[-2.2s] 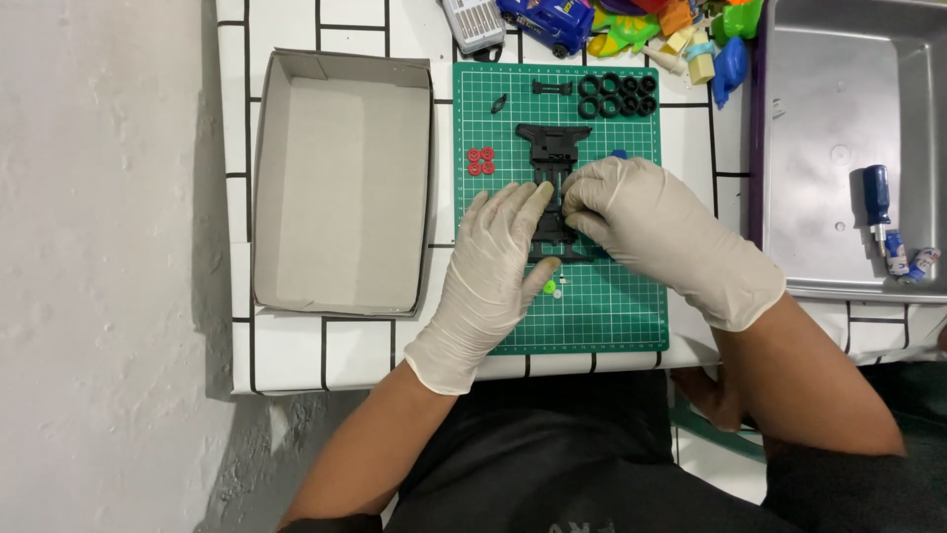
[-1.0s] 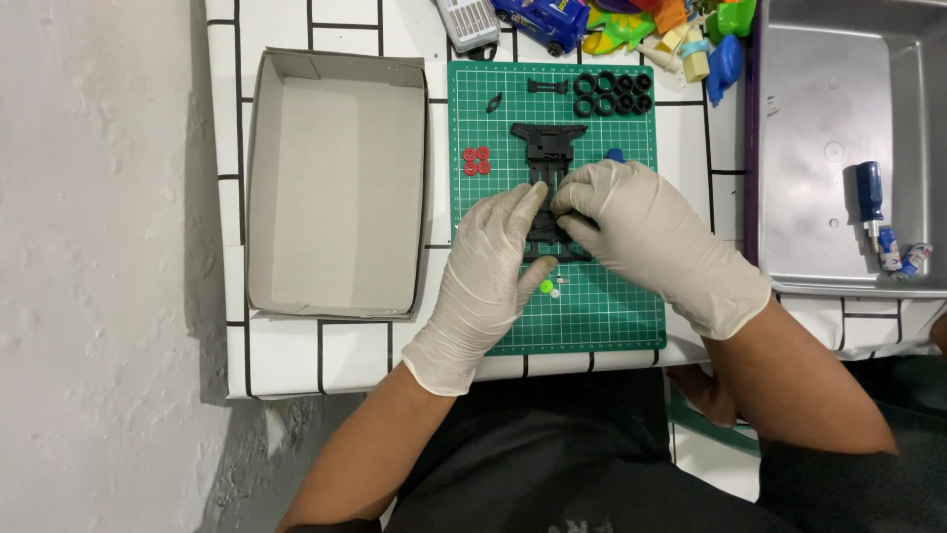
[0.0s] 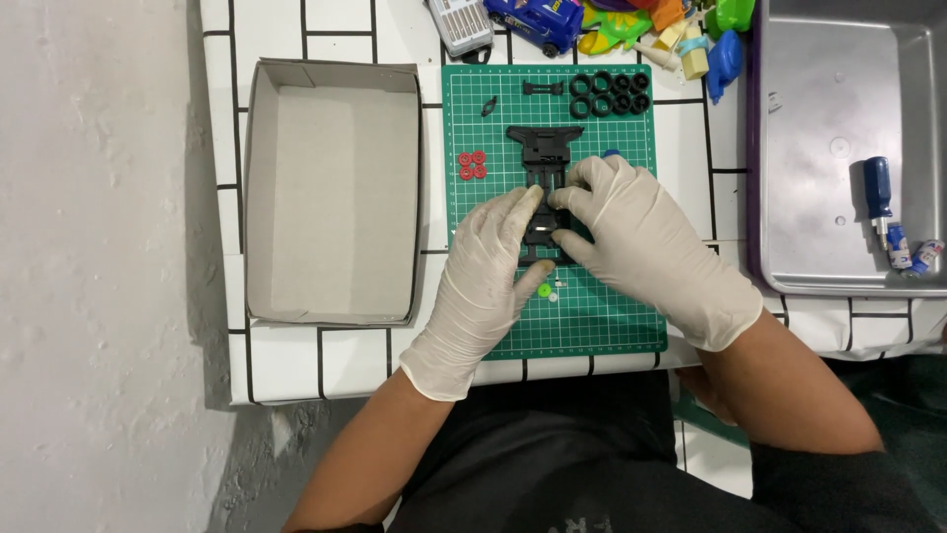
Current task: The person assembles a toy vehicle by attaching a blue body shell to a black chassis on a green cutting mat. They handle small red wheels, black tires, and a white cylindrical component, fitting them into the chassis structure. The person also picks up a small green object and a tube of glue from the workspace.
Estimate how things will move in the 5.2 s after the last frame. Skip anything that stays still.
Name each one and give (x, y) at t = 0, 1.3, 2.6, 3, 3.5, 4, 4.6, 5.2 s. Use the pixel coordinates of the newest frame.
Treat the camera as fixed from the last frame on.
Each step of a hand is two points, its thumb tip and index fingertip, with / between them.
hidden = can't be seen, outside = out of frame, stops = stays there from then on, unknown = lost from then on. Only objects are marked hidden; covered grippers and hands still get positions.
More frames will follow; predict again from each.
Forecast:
small metal contact clip: (558, 284) (558, 284) (574, 277) (564, 274) (571, 245) hidden hidden hidden
left hand: (555, 261)/(537, 188) (555, 260)/(540, 185) (573, 291)/(582, 276) (566, 276)/(570, 264) (560, 268)/(537, 192) (551, 268)/(527, 185) stops
right hand: (564, 236)/(563, 210) (577, 228)/(563, 201) (571, 283)/(570, 275) (565, 280)/(569, 272) (576, 249)/(579, 243) (549, 220)/(554, 219) (549, 218)/(555, 219) (549, 217)/(550, 207)

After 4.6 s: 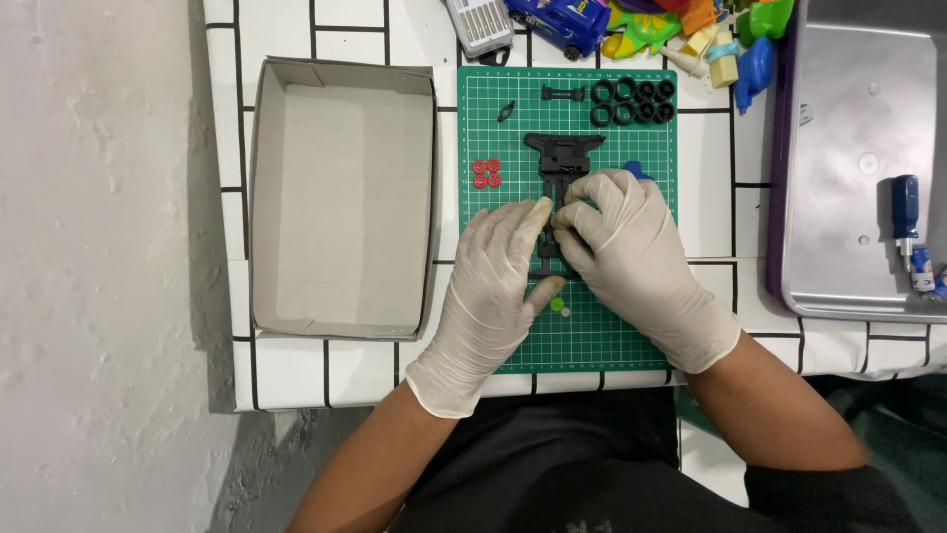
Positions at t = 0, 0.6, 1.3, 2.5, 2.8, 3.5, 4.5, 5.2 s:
small blue and silver motor: hidden hidden hidden hidden hidden hidden (765, 242) (589, 305)
left hand: (564, 281)/(546, 200) (570, 280)/(543, 200) (563, 278)/(544, 199) (572, 276)/(552, 202) (580, 341)/(586, 268) (564, 308)/(561, 257) (564, 287)/(566, 250) (576, 314)/(569, 294)
right hand: (564, 230)/(571, 232) (565, 230)/(566, 220) (565, 232)/(567, 223) (630, 273)/(638, 220) (623, 300)/(644, 256) (694, 289)/(745, 245) (745, 260)/(755, 221) (584, 322)/(591, 291)

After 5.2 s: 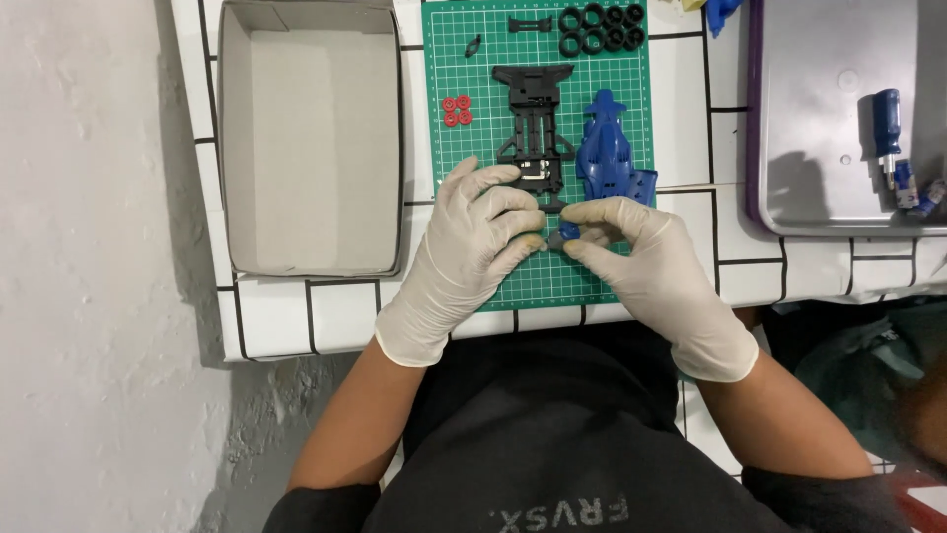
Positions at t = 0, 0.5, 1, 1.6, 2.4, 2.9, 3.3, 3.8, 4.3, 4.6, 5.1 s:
small blue and silver motor: (564, 234) (554, 238) (550, 242) (546, 247) hidden hidden (547, 232) (527, 214) (564, 216) (566, 197) (568, 160)
left hand: (549, 240)/(542, 222) (535, 243)/(531, 231) (540, 249)/(541, 229) (550, 257)/(545, 233) (552, 258)/(541, 238) (549, 256)/(536, 239) (557, 239)/(544, 223) (526, 222)/(543, 217) (579, 232)/(567, 219) (545, 212)/(549, 180) (527, 185)/(517, 130)
right hand: (559, 251)/(566, 220) (552, 254)/(555, 221) (549, 255)/(550, 227) (553, 243)/(559, 255) (545, 243)/(557, 261) (544, 243)/(559, 259) (597, 223)/(577, 242) (588, 259)/(609, 222) (554, 237)/(574, 200) (562, 219)/(574, 171) (571, 176)/(573, 142)

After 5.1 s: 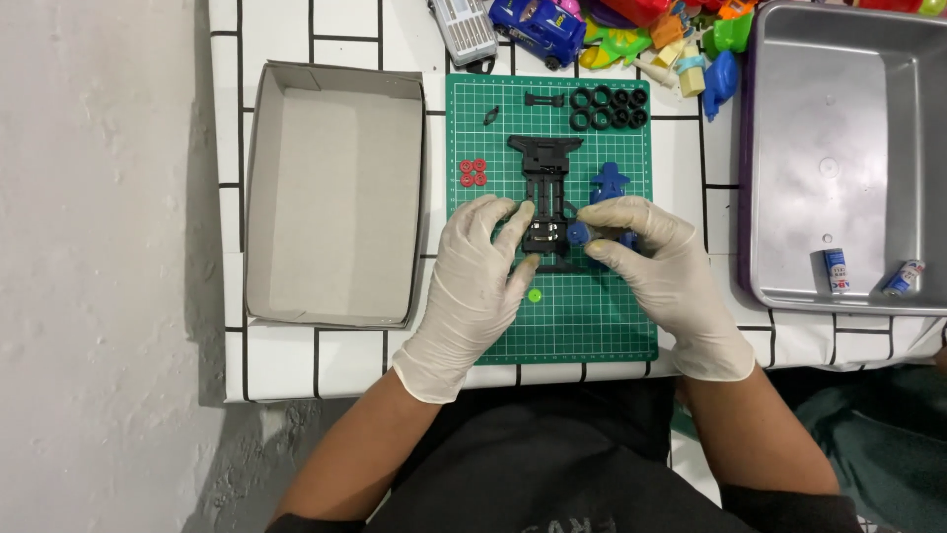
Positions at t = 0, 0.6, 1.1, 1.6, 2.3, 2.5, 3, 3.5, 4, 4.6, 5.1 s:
small blue and silver motor: (579, 234) (545, 231) (544, 232) (545, 234) (538, 236) (537, 236) (538, 235) stops
right hand: (581, 248)/(584, 218) (550, 240)/(546, 218) (549, 240)/(541, 220) (552, 239)/(547, 229) (550, 243)/(558, 234) (550, 244)/(556, 235) (549, 241)/(546, 232) (558, 235)/(555, 228) (559, 236)/(555, 228) (558, 184)/(554, 152) (559, 180)/(551, 159)

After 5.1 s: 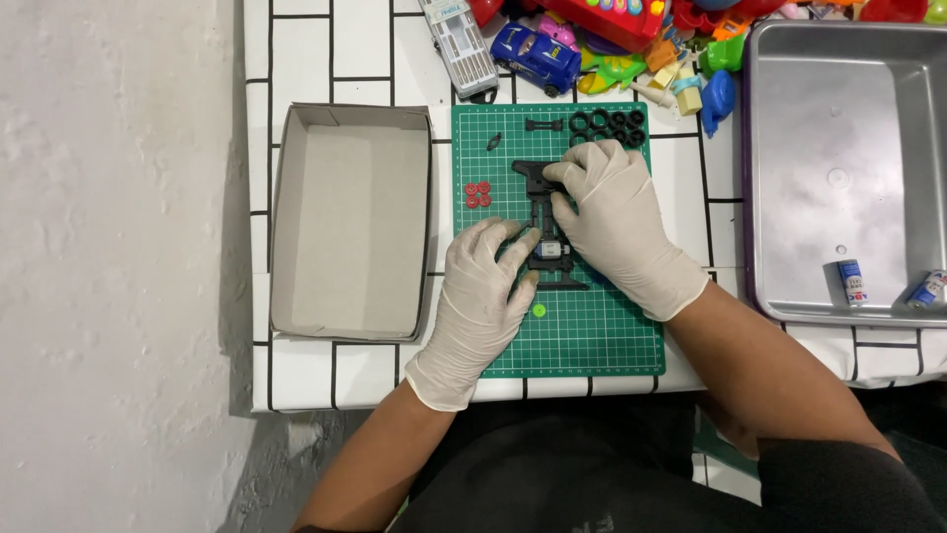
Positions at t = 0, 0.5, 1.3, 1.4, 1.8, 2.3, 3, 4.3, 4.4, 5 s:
left hand: (537, 267)/(541, 229) (538, 269)/(543, 230) (440, 278)/(370, 234) (473, 284)/(474, 252) (497, 311)/(455, 251) (501, 307)/(457, 250) (496, 308)/(456, 250) (493, 312)/(446, 258) (492, 311)/(443, 260) (617, 238)/(593, 144)
right hand: (561, 197)/(553, 177) (564, 197)/(555, 177) (597, 168)/(591, 150) (585, 177)/(582, 158) (600, 173)/(591, 166) (605, 172)/(593, 167) (607, 173)/(592, 168) (605, 175)/(592, 170) (606, 175)/(593, 168) (599, 199)/(593, 208)

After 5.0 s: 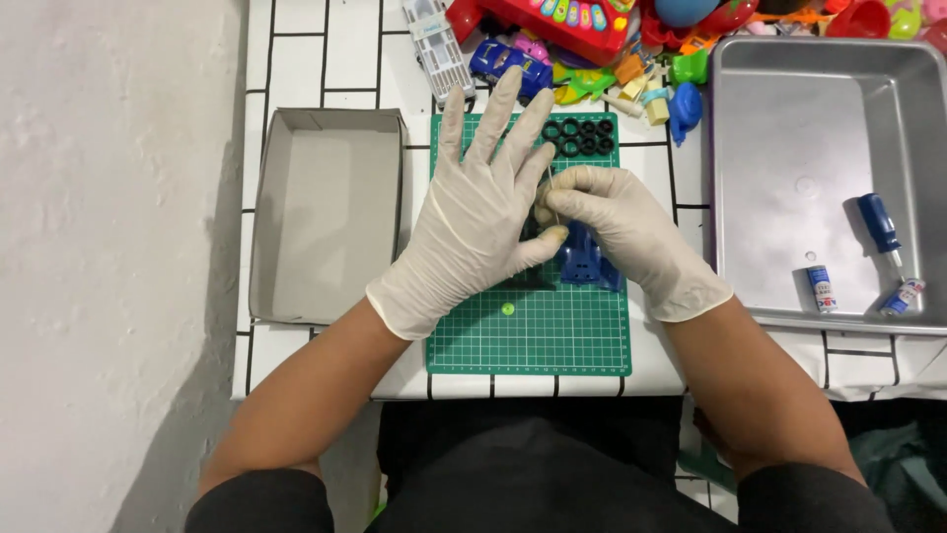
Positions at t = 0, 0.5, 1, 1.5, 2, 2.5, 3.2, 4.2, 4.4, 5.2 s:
thin metal axle: (552, 192) (510, 220) (474, 245) (440, 268) (434, 272) (433, 267) hidden (456, 286) hidden hidden
black rubber tire: hidden (550, 150) (550, 150) (550, 150) (550, 150) (550, 150) (550, 150) (569, 146) (553, 166) (534, 205)
black wheel hub: (605, 145) (605, 145) (605, 145) (605, 145) (605, 145) (605, 145) hidden (617, 140) (584, 159) (546, 207)
left hand: (566, 235)/(541, 145) (545, 152)/(533, 133) (466, 171)/(462, 153) (390, 249)/(385, 227) (391, 274)/(383, 250) (408, 316)/(412, 287) (451, 250)/(449, 225) (558, 138)/(545, 146) (544, 165)/(550, 158) (544, 224)/(535, 182)
right hand: (547, 196)/(543, 206) (608, 149)/(599, 138) (514, 231)/(502, 205) (452, 274)/(444, 258) (436, 277)/(438, 262) (443, 277)/(444, 269) (590, 180)/(587, 154) (615, 152)/(615, 117) (575, 171)/(594, 136) (526, 224)/(560, 172)

